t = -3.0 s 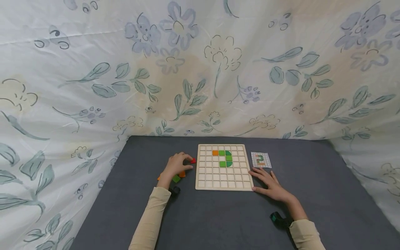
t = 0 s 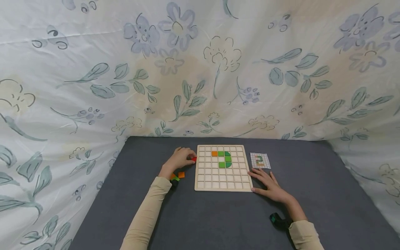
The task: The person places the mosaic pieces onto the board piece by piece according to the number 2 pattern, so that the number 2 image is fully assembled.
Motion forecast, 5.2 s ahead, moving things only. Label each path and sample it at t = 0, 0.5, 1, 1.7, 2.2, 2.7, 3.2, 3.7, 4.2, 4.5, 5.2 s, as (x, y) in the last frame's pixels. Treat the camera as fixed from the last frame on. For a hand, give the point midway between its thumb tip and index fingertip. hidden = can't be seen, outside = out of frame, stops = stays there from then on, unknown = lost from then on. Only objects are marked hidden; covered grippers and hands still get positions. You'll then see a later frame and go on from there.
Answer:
red quarter-circle tile: (194, 159) (201, 158) (210, 159) (215, 163) stops
left hand: (197, 161) (204, 161) (212, 161) (218, 164) (219, 166) (219, 166) (218, 165) (212, 164) (202, 164) (197, 167) (186, 172)

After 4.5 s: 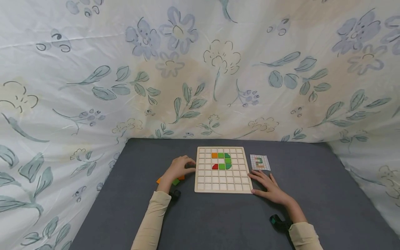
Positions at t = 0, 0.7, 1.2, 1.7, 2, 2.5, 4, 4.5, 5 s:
light green square tile: (176, 182) (176, 182) (176, 182) (176, 182) (176, 182) (176, 181) (195, 175) (204, 175) (210, 174)
left hand: (197, 168) (186, 174) (179, 180) (176, 182) (176, 182) (176, 182) (196, 177) (205, 177) (211, 177)

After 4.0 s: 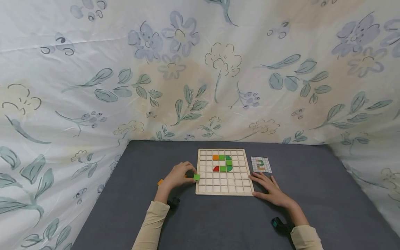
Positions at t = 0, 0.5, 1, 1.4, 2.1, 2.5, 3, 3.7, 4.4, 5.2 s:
light green square tile: (196, 177) (205, 177) (211, 176) (215, 176) stops
left hand: (197, 179) (206, 179) (212, 179) (216, 178) (217, 177) (217, 177) (214, 177) (205, 178) (190, 179) (171, 183)

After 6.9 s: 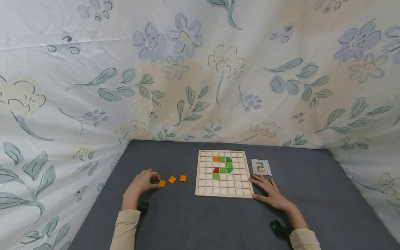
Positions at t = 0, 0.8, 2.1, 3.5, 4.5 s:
orange square tile: (162, 183) (170, 183) (192, 181) (208, 183) (216, 183)
left hand: (161, 185) (170, 185) (192, 183) (208, 185) (215, 186)

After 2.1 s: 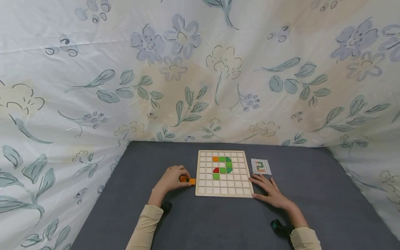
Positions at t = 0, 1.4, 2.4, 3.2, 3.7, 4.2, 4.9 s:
orange square tile: (192, 181) (208, 183) (216, 183) stops
left hand: (192, 183) (208, 185) (215, 186) (213, 184) (202, 182) (191, 180) (178, 179)

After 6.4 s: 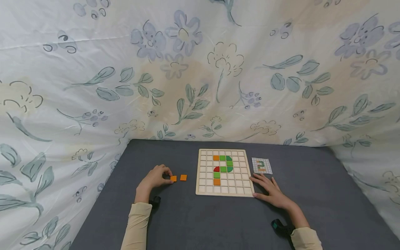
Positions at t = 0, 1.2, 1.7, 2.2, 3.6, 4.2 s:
orange square tile: (173, 178) (189, 178) (197, 178) (207, 177) (224, 182) (224, 182)
left hand: (173, 181) (190, 181) (197, 180) (207, 180) (225, 184) (225, 184)

